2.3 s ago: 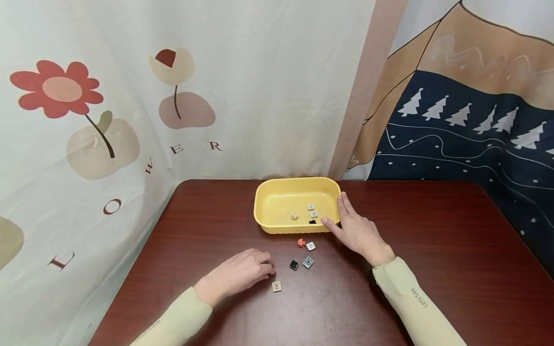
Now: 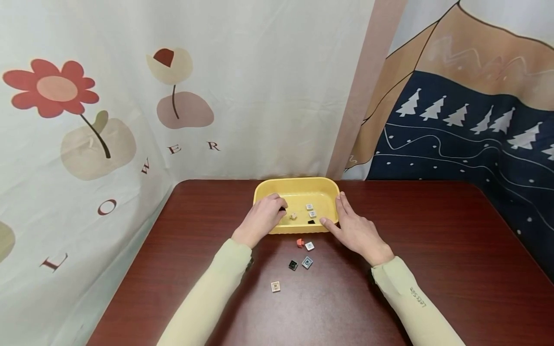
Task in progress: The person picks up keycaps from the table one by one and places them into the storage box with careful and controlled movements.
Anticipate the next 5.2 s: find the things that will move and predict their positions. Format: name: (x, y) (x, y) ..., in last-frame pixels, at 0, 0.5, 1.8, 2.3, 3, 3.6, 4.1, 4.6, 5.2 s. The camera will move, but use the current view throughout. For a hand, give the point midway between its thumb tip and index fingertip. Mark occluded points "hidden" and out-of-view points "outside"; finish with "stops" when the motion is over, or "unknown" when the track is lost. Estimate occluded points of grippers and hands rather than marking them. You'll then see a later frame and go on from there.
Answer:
left hand: (278, 211) (273, 213) (282, 205) (282, 214) (281, 244) (283, 280) (276, 292) (272, 293) (270, 292)

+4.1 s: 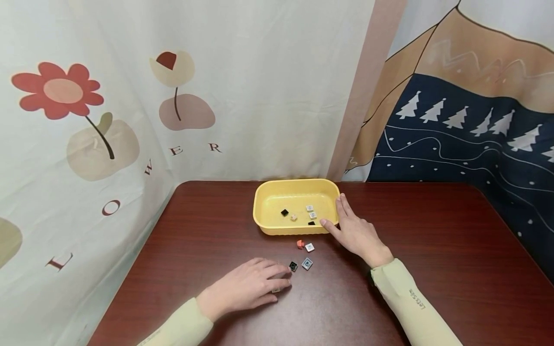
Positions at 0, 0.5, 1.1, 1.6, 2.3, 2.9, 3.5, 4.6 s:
left hand: (276, 293) (272, 294) (270, 293) (272, 288) (286, 251) (285, 222) (280, 214) (283, 211)

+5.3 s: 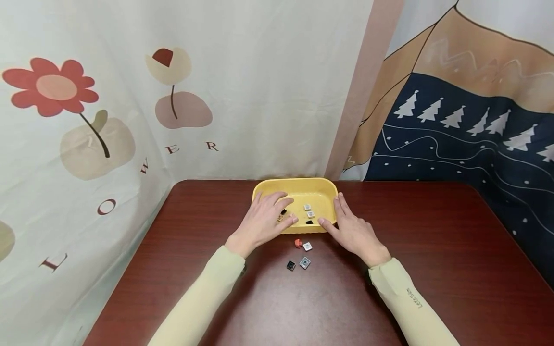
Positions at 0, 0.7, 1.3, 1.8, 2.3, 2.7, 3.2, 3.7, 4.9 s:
left hand: (287, 210) (288, 235) (291, 257) (292, 265) (291, 271) (284, 273) (280, 270) (280, 271) (287, 247)

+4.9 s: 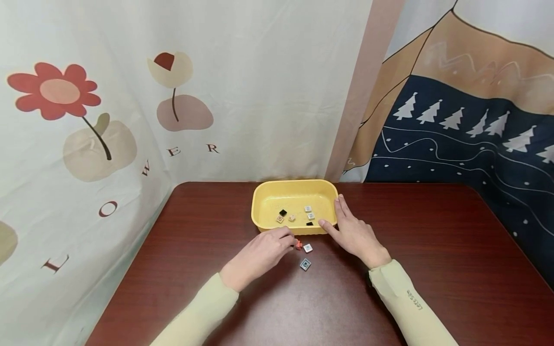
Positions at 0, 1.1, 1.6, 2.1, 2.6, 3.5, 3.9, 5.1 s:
left hand: (287, 248) (298, 214) (294, 213) (296, 213) (294, 208) (303, 224) (304, 242) (304, 276)

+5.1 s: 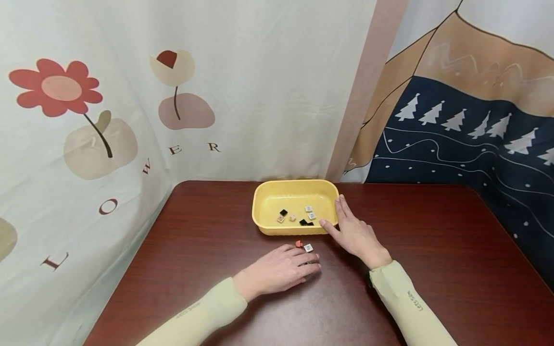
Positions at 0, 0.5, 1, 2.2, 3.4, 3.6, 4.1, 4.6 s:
left hand: (304, 276) (303, 272) (296, 272) (293, 257) (296, 222) (295, 217) (290, 209) (290, 208)

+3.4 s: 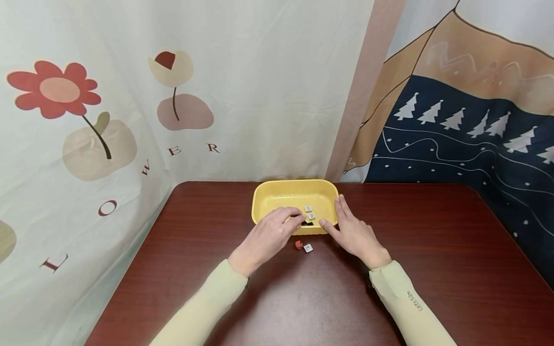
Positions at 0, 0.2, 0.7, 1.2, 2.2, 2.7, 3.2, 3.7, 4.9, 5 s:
left hand: (295, 222) (294, 217) (289, 209) (289, 208) (285, 213) (290, 202) (297, 205) (298, 215) (297, 247) (297, 248)

